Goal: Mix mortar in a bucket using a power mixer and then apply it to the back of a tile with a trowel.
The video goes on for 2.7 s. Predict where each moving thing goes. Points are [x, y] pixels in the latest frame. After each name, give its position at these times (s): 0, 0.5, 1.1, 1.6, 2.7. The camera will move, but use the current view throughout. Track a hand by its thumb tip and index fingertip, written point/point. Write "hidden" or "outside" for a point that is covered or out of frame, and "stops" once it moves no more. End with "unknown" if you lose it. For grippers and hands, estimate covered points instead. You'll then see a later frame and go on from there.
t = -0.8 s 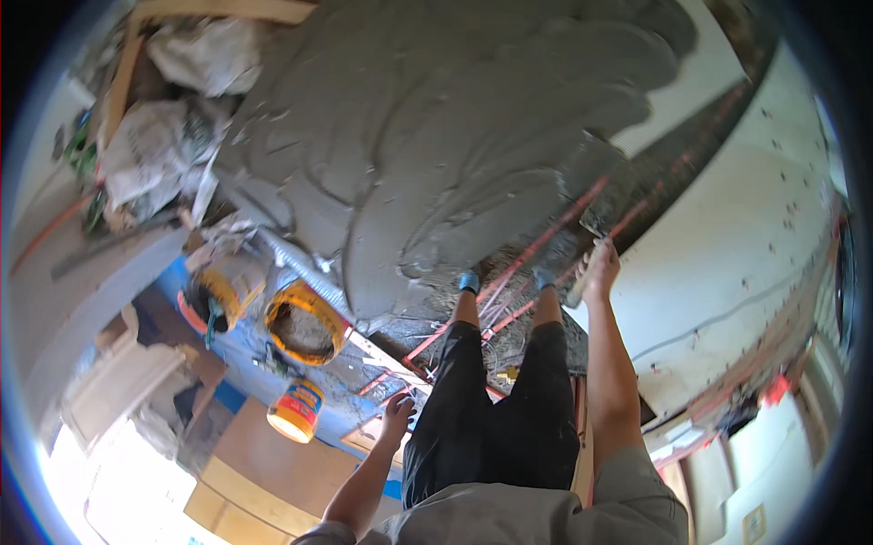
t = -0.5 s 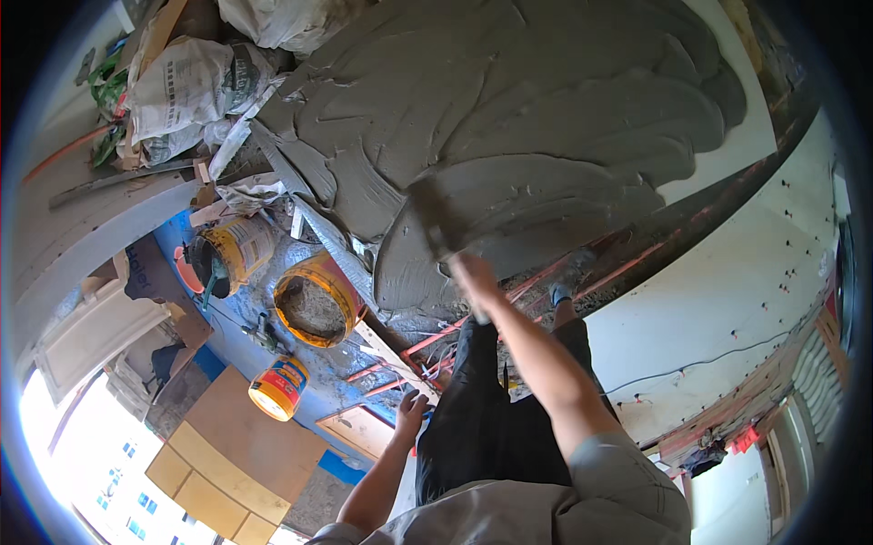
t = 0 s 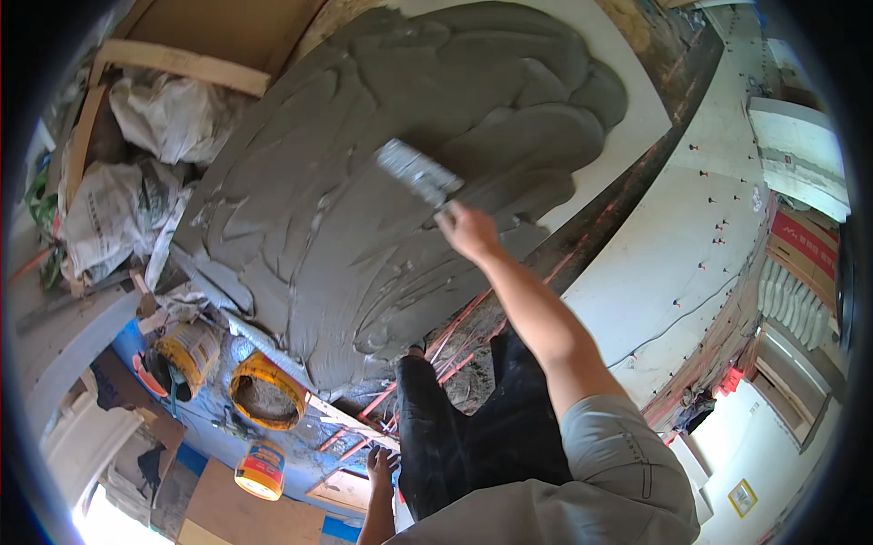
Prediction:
wooden-handled metal trowel: [426, 180] [599, 108] [531, 38] [516, 17] [431, 20]
left hand: [383, 449]/[380, 446] [466, 404]/[459, 404] [554, 345]/[528, 346] [557, 339]/[531, 333] [625, 253]/[579, 274]
right hand: [439, 217]/[452, 214] [608, 114]/[593, 122] [553, 62]/[559, 64] [526, 19]/[525, 35] [444, 31]/[442, 48]

